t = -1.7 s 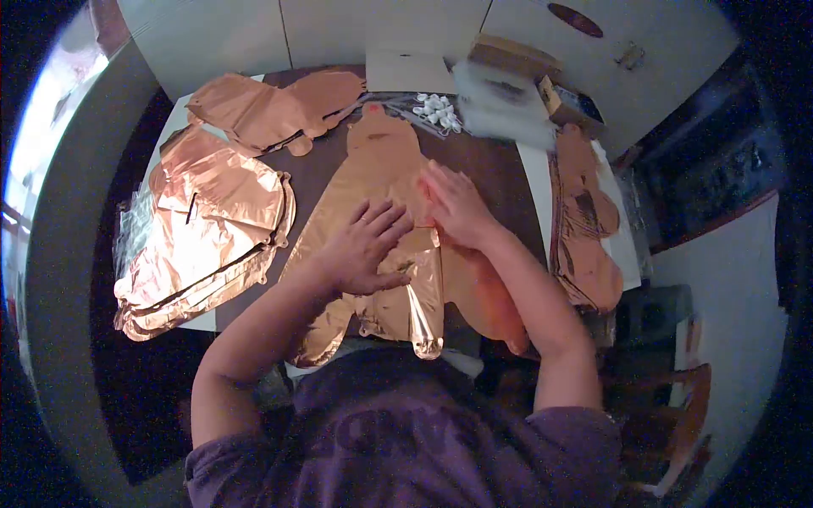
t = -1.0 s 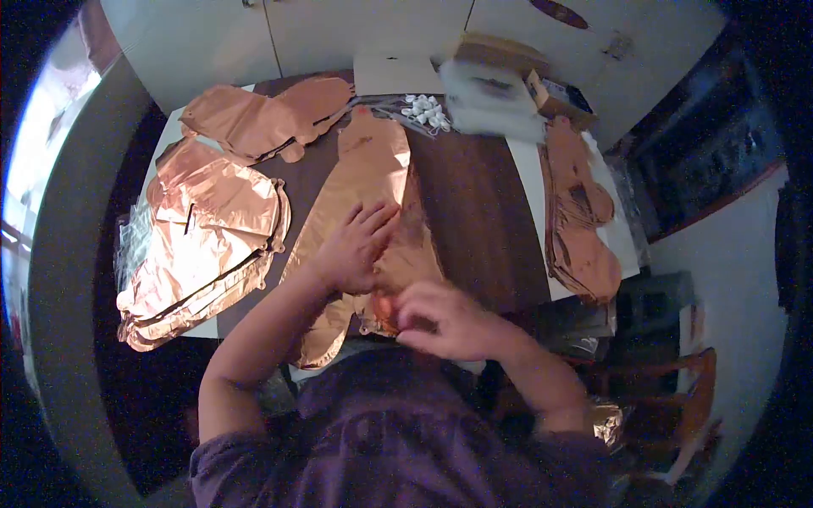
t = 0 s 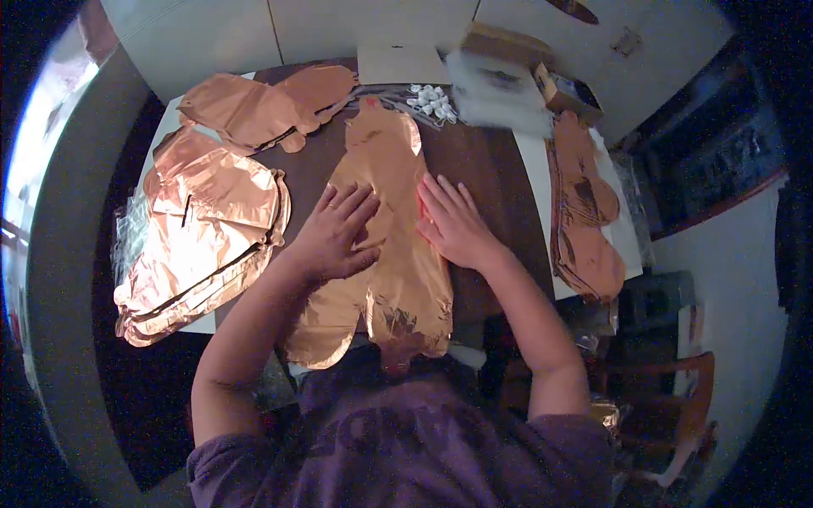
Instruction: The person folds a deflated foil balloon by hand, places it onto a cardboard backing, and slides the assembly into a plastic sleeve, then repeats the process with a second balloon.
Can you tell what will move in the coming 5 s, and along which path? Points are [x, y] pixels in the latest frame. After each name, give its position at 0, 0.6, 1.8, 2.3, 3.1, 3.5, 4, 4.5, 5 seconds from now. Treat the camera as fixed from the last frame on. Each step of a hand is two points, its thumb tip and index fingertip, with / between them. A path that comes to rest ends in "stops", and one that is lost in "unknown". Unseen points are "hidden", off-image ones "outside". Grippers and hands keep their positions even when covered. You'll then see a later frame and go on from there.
rose-gold foil balloon: [385, 232] [387, 229] [398, 227] [394, 230] [400, 236] [397, 237] [382, 241] [405, 243] [406, 234]
left hand: [375, 252]/[371, 197] [383, 234]/[370, 178] [428, 184]/[429, 151] [377, 212]/[369, 171] [432, 203]/[439, 174] [434, 201]/[441, 168] [287, 354]/[279, 349] [404, 360]/[398, 342] [410, 284]/[392, 230]
right hand: [421, 226]/[426, 185] [423, 225]/[429, 181] [427, 253]/[435, 205] [431, 228]/[434, 187] [431, 253]/[440, 208] [437, 311]/[445, 257] [442, 263]/[443, 218] [444, 269]/[436, 227] [440, 271]/[435, 226]

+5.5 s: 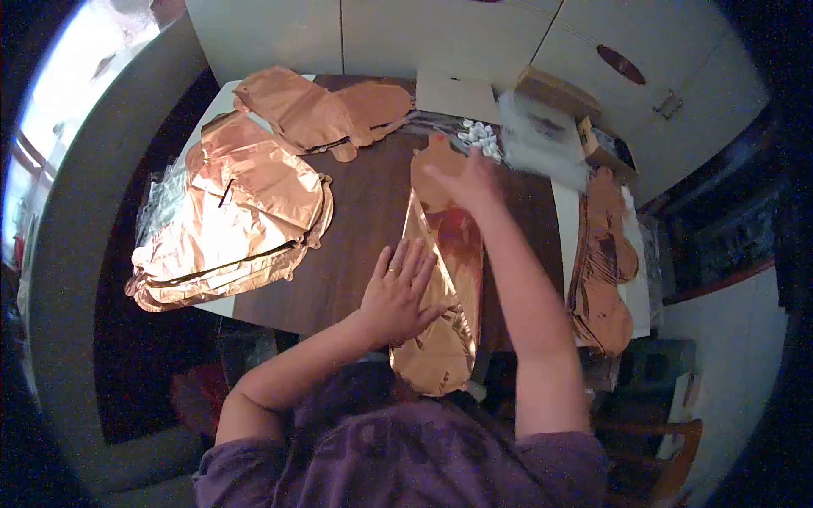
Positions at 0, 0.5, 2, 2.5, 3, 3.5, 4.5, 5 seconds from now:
rose-gold foil balloon: [435, 264] [431, 265] [442, 253] [445, 249] [443, 226] [444, 236] [444, 280] [447, 295]
printed cardboard backing card: [456, 97] [456, 97] [456, 97] [456, 97] [456, 96] [473, 68] [431, 254] [442, 274]
right hand: [426, 170]/[469, 142] [404, 171]/[452, 151] [390, 346]/[397, 304] [481, 124]/[485, 120] [462, 126]/[460, 125] [483, 69]/[486, 64] [468, 347]/[457, 324] [468, 357]/[461, 344]

